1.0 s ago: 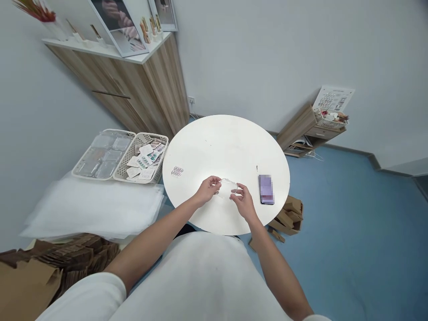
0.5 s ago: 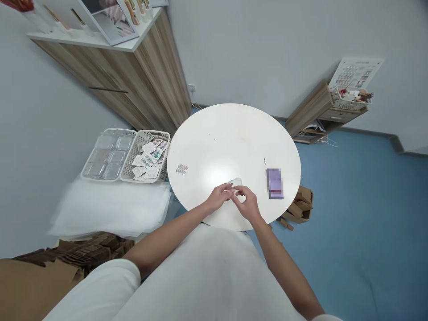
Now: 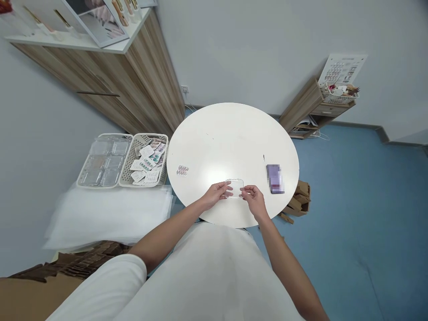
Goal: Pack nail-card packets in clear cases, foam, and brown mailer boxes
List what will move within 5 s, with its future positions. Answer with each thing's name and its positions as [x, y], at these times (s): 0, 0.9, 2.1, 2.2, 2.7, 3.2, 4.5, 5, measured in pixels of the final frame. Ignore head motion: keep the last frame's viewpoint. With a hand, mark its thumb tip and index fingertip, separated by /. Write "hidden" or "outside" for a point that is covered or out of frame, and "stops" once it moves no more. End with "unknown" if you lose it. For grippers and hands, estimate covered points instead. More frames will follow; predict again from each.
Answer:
clear hinged plastic case: [235, 188] [235, 194] [245, 202] [245, 203] [243, 198] [238, 199] [234, 189] [234, 189]
left hand: [229, 186]/[232, 185] [232, 205]/[233, 183] [244, 219]/[240, 194] [244, 218]/[239, 194] [238, 206]/[234, 192] [232, 206]/[229, 201] [229, 201]/[227, 196] [228, 202]/[226, 195]
right hand: [244, 192]/[245, 189] [241, 208]/[239, 191] [250, 215]/[251, 203] [250, 215]/[250, 203] [250, 209]/[250, 197] [248, 193]/[242, 188] [238, 202]/[239, 194] [238, 202]/[240, 194]

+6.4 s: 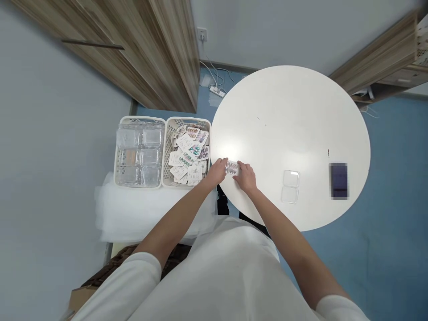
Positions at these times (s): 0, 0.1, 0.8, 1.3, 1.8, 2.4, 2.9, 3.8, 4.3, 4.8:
clear hinged plastic case: [290, 189] [290, 189] [290, 189] [290, 189] [290, 189] [290, 189] [290, 189] [291, 188] [291, 195] [301, 204]
card of pink press-on nails: [231, 168] [232, 167] [235, 170] [261, 189] [293, 206] [293, 197] [290, 195] [292, 194] [292, 199] [303, 210]
left hand: [224, 173]/[229, 160] [224, 173]/[229, 160] [229, 176]/[232, 161] [252, 195]/[257, 179] [282, 213]/[287, 197] [284, 203]/[287, 188] [280, 201]/[285, 187] [283, 201]/[281, 187] [287, 200]/[278, 193] [295, 206]/[286, 199]
right hand: [235, 176]/[237, 162] [235, 176]/[238, 162] [237, 180]/[242, 162] [266, 198]/[269, 180] [295, 214]/[296, 197] [294, 203]/[294, 189] [293, 201]/[292, 187] [295, 202]/[295, 188] [300, 204]/[296, 191] [313, 213]/[307, 197]

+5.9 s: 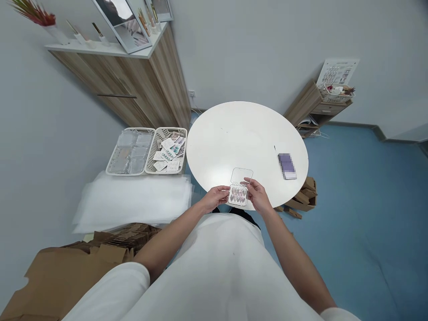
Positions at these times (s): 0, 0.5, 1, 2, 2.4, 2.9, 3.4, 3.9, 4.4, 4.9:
clear hinged plastic case: [239, 190] [241, 194] [240, 191] [248, 185] [254, 183] [249, 182] [223, 172] [200, 163] [198, 162] [198, 157]
card of pink press-on nails: [238, 194] [241, 194] [240, 191] [248, 186] [254, 183] [249, 182] [223, 172] [200, 163] [198, 162] [198, 157]
left hand: [230, 192]/[232, 191] [233, 191]/[236, 190] [231, 187]/[233, 187] [243, 190]/[240, 200] [251, 188]/[248, 197] [246, 191]/[242, 180] [217, 178]/[216, 170] [198, 168]/[194, 161] [197, 171]/[191, 163] [197, 167]/[192, 159]
right hand: [248, 185]/[245, 180] [251, 188]/[246, 183] [247, 195]/[249, 183] [256, 191]/[258, 179] [263, 189]/[263, 175] [259, 187]/[256, 175] [230, 177]/[230, 165] [204, 168]/[207, 158] [204, 166]/[207, 158] [201, 161]/[205, 157]

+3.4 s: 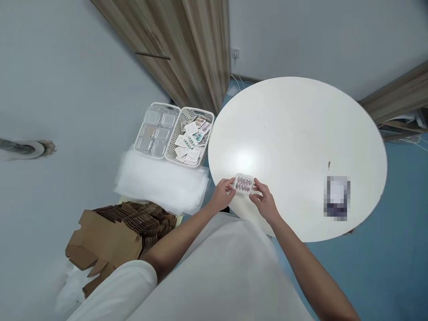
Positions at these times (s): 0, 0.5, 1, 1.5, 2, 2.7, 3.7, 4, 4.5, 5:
clear hinged plastic case: [244, 185] [221, 161] [220, 158] [221, 152] stops
card of pink press-on nails: [244, 185] [221, 161] [220, 158] [221, 152] stops
left hand: [235, 190]/[237, 178] [218, 168]/[215, 156] [216, 170]/[212, 157] [217, 165]/[213, 153] [218, 170]/[212, 157] [213, 212]/[210, 195] [163, 245]/[161, 228] [160, 239]/[157, 219] [163, 195]/[166, 188] [172, 183]/[174, 184]
right hand: [251, 195]/[255, 179] [224, 169]/[231, 156] [224, 167]/[231, 156] [223, 161]/[229, 154] [223, 167]/[231, 159] [241, 219]/[239, 207] [179, 232]/[182, 218] [177, 215]/[178, 206] [176, 191]/[176, 180] [179, 194]/[172, 184]

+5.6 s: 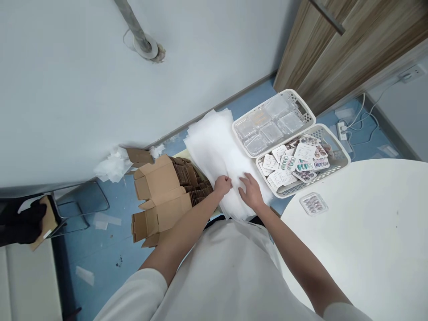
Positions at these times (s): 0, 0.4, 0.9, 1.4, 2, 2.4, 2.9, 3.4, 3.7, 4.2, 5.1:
white foam sheet: [224, 164] [222, 164] [226, 167] [225, 167] [225, 170] [225, 176] [257, 201] [324, 268] [352, 289] [349, 277] [342, 265]
left hand: [231, 180]/[231, 183] [226, 181]/[228, 182] [225, 181]/[227, 183] [224, 183]/[226, 185] [231, 188]/[226, 178] [229, 203]/[225, 184] [248, 235]/[244, 207] [309, 286]/[307, 249] [318, 306]/[320, 283] [321, 282]/[324, 266] [312, 297]/[325, 285]
right hand: [240, 189]/[238, 178] [240, 185]/[247, 170] [241, 182]/[247, 173] [240, 174]/[241, 163] [235, 173]/[228, 166] [236, 197]/[226, 185] [282, 307]/[266, 274] outside outside outside [324, 299]/[341, 295]

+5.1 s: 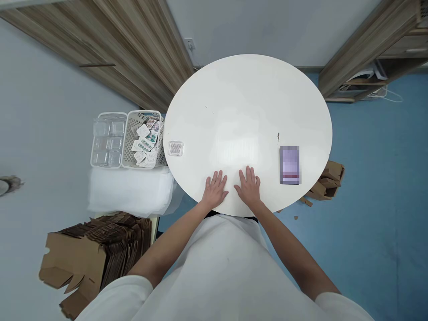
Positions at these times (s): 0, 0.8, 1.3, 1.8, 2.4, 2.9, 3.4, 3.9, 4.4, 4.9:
clear hinged plastic case: [175, 148] [175, 148] [175, 148] [167, 148] [196, 163] [225, 179] [231, 181] [224, 191] stops
card of pink press-on nails: [175, 148] [175, 148] [175, 148] [168, 148] [199, 163] [227, 178] [231, 181] [227, 188] stops
left hand: [228, 193]/[228, 178] [217, 186]/[217, 171] [178, 164]/[173, 151] unknown
right hand: [236, 185]/[240, 172] [234, 185]/[237, 173] [195, 174]/[198, 162] [168, 162]/[177, 151] [203, 180]/[207, 168] [237, 191]/[236, 180] [238, 192]/[237, 182] [239, 196]/[237, 193] [238, 203]/[237, 202] [247, 198]/[245, 198]

